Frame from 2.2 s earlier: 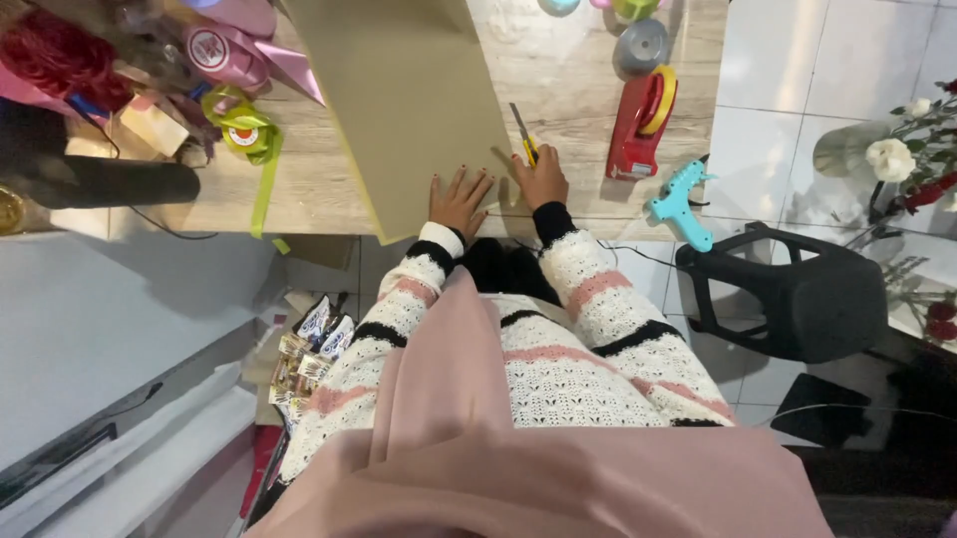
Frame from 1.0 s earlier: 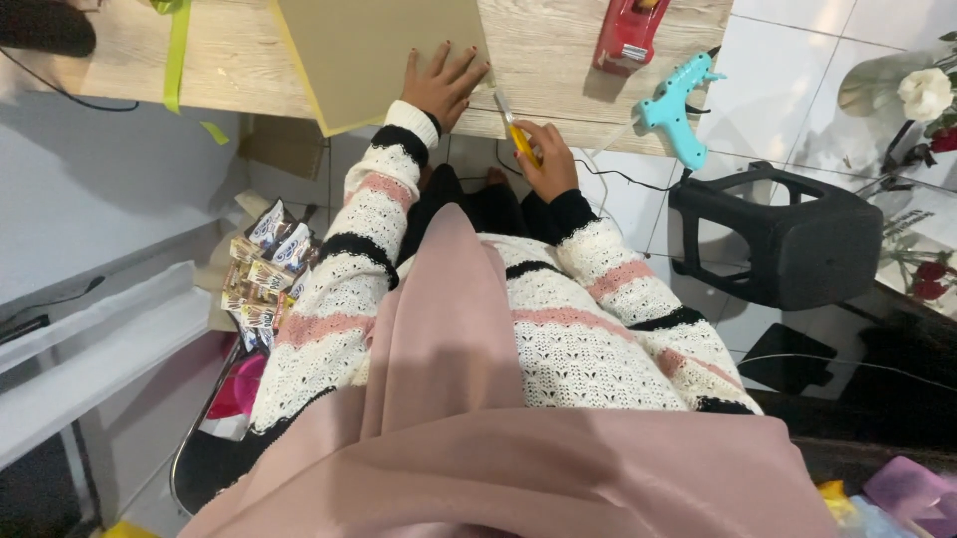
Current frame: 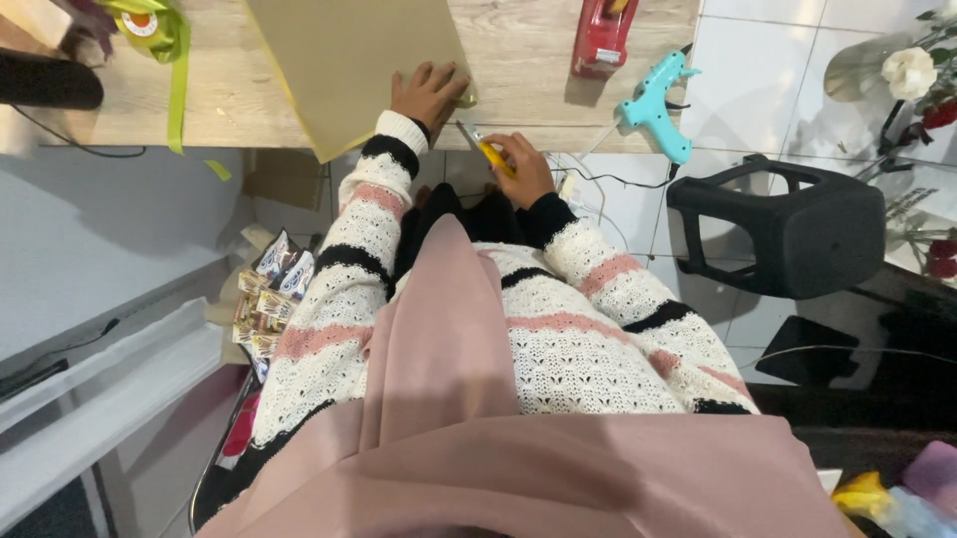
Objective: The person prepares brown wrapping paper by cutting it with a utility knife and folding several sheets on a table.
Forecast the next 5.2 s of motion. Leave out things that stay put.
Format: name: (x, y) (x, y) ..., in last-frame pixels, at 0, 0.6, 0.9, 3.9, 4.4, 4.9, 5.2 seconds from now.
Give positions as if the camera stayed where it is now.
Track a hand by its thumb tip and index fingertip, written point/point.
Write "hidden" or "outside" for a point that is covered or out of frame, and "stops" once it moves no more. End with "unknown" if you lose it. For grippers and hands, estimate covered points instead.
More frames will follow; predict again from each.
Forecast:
yellow utility knife: (487, 151) (484, 133) (480, 127) (490, 128) (483, 113) stops
brown wrapping paper sheets: (359, 60) (350, 33) (350, 66) hidden hidden (343, 94) (341, 90)
right hand: (494, 165)/(483, 140) (484, 148)/(479, 118) (483, 142)/(479, 117) (494, 142)/(491, 117) (483, 124)/(482, 105) (481, 115)/(481, 102) (488, 119)/(484, 100)

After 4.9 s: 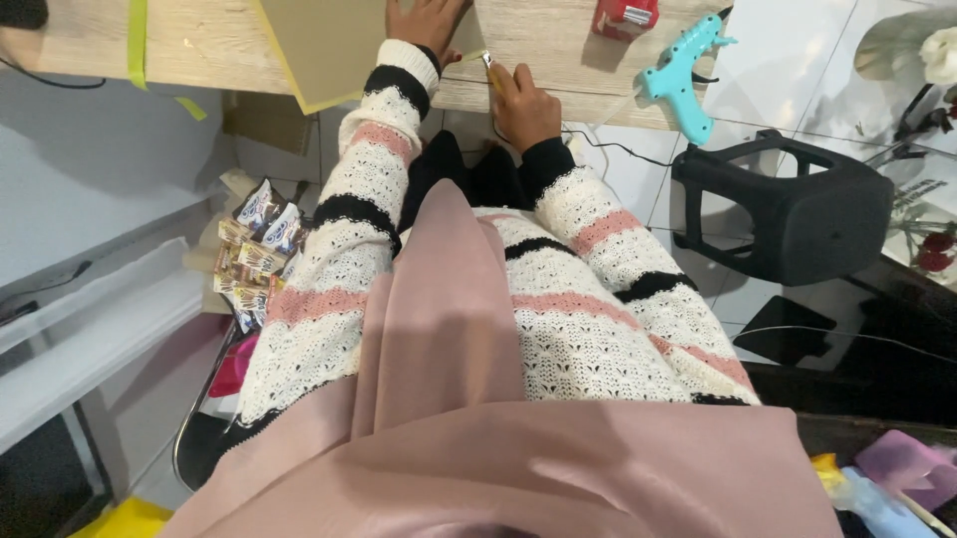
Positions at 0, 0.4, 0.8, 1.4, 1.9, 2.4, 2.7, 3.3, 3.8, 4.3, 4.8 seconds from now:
yellow utility knife: (492, 72) (493, 74) (482, 35) (484, 84) (485, 77) (474, 26) (479, 51) (493, 81) (478, 25) (480, 55) (474, 47)
brown wrapping paper sheets: (336, 42) (334, 37) (329, 31) (348, 37) (340, 39) (337, 25) (343, 29) (356, 19) (337, 12) stops
left hand: (456, 55)/outside (455, 64)/outside (454, 78)/outside (467, 120)/(461, 27) (448, 82)/(460, 2) (452, 92)/outside (458, 111)/outside (452, 69)/outside (454, 76)/outside (460, 107)/outside (443, 58)/outside
right hand: (494, 82)/(495, 67) (501, 87)/(498, 65) (483, 50)/(487, 24) (490, 99)/(487, 74) (490, 90)/(486, 70) (480, 44)/(477, 16) (484, 67)/(481, 40) (500, 93)/(495, 69) (481, 36)/(482, 13) (485, 72)/(481, 45) (480, 58)/(475, 37)

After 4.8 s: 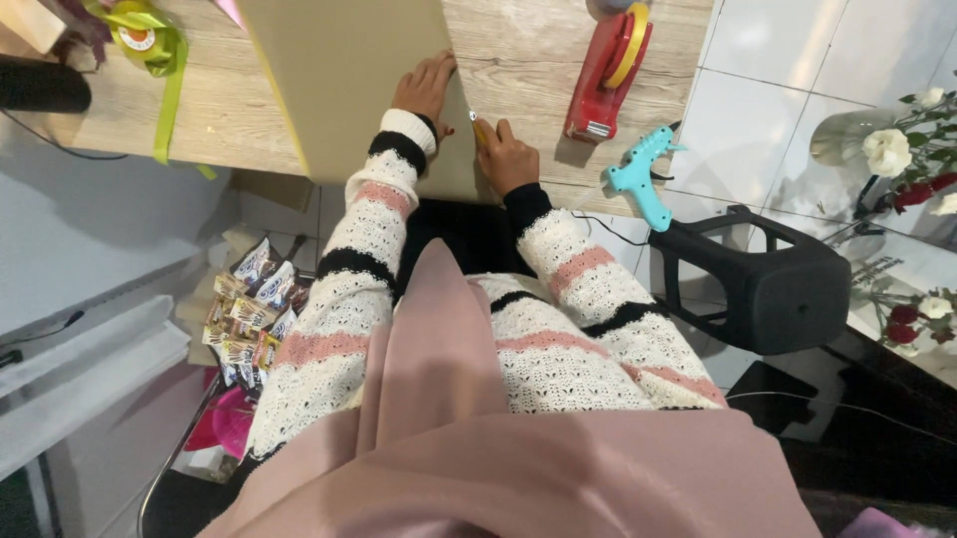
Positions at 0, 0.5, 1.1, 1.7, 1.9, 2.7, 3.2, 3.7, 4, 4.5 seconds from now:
yellow utility knife: (477, 129) (445, 53) outside outside outside outside outside stops
brown wrapping paper sheets: (362, 93) (351, 66) (335, 39) (352, 52) (354, 53) (361, 60) (369, 75) (357, 57) (360, 43) (376, 35)
left hand: (449, 135)/(455, 63) (437, 88)/(443, 37) (420, 39)/outside (420, 39)/outside (418, 41)/outside (408, 31)/outside (412, 30)/outside (300, 64)/(235, 37) (284, 54)/(247, 34) (258, 17)/outside
right hand: (481, 137)/(478, 120) (465, 96)/(462, 75) (451, 26)/(440, 4) outside outside outside (433, 91)/(448, 89) (435, 73)/(451, 73) (452, 67)/(465, 48) (453, 62)/(469, 39)

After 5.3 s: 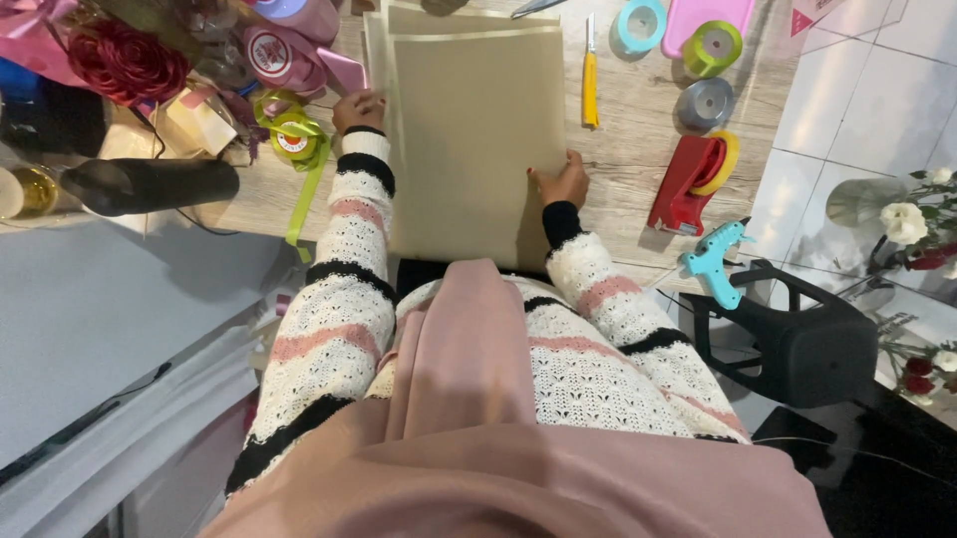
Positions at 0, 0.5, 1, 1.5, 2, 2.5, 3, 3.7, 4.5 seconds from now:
brown wrapping paper sheets: (473, 149) (486, 142) (511, 145) (505, 149) (523, 148) (527, 125) (554, 132) (473, 39) (475, 120)
brown wrapping paper sheets: hidden hidden (400, 131) (403, 136) (440, 24) outside outside (346, 208) (346, 208)
left hand: (375, 103)/(376, 90) (383, 98)/(383, 84) (388, 117)/(356, 89) (389, 124)/(373, 113) (387, 35)/outside outside (489, 45)/(472, 6) (509, 135)/(491, 95) (489, 212)/(475, 192)
right hand: (530, 169)/(565, 153) (546, 164)/(559, 152) (557, 171)/(573, 155) (564, 165)/(579, 149) (579, 162)/(594, 140) (583, 151)/(600, 133) (602, 119)/(616, 93) outside/(770, 307) (640, 230)/(628, 211)

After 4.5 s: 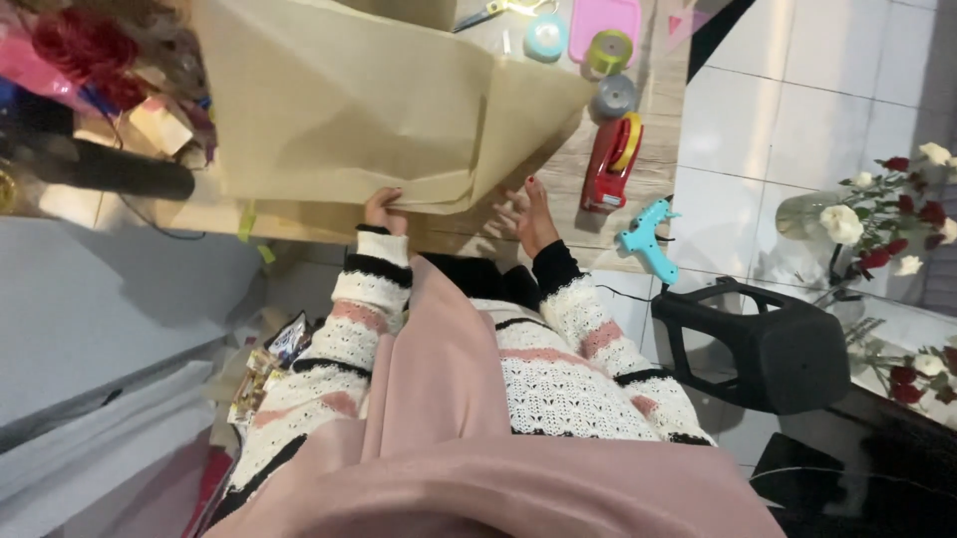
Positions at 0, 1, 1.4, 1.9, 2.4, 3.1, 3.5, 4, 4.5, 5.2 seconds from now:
brown wrapping paper sheets: (389, 112) (411, 168) (408, 167) (388, 164) (377, 157) (411, 168) (411, 167) (411, 161) stops
left hand: (411, 199)/(398, 183) (298, 237)/(263, 236) (280, 229)/(269, 222) (287, 212)/(285, 211) (395, 203)/(383, 183) (430, 226)/(444, 186) (389, 200)/(329, 180) (361, 186)/(337, 143) stops
right hand: (529, 177)/(531, 179) (539, 208)/(571, 209) (548, 206)/(566, 201) (466, 198)/(469, 197) (445, 204)/(438, 186) (444, 195)/(459, 167) (449, 190)/(486, 160) (446, 181)/(494, 147) (440, 193)/(466, 187) (440, 188)/(473, 174)

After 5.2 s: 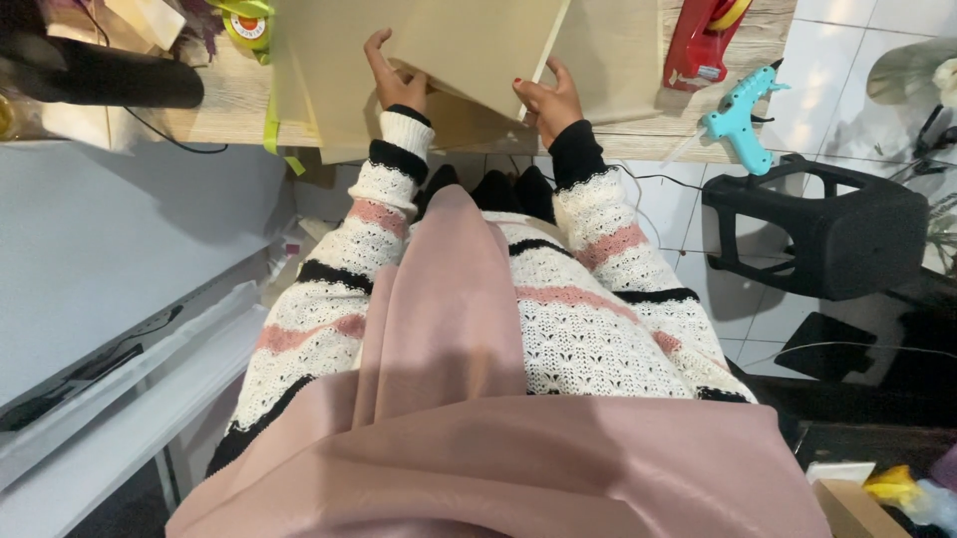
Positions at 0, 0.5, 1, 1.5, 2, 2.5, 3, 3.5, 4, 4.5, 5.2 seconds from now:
brown wrapping paper sheets: (478, 45) (472, 47) (471, 51) (469, 57) (464, 53) (463, 52) (462, 54) (472, 80) (482, 95) (483, 85) (486, 32)
left hand: (416, 80)/(387, 30) (411, 78)/(414, 32) (414, 80)/(421, 50) (415, 80)/(418, 48) (411, 75)/(412, 41) (404, 70)/(412, 43) (371, 70)/(362, 68) (406, 125)/(404, 114) (439, 120)/(445, 65) (441, 119)/(447, 64) (436, 117)/(441, 59)
right hand: (514, 84)/(549, 57) (517, 79)/(545, 62) (521, 77)/(548, 26) (518, 77)/(531, 32) (517, 76)/(528, 32) (513, 75)/(532, 25) (511, 90)/(531, 30) (523, 114)/(526, 58) (529, 119)/(532, 65) (532, 115)/(534, 61) (534, 125)/(533, 46)

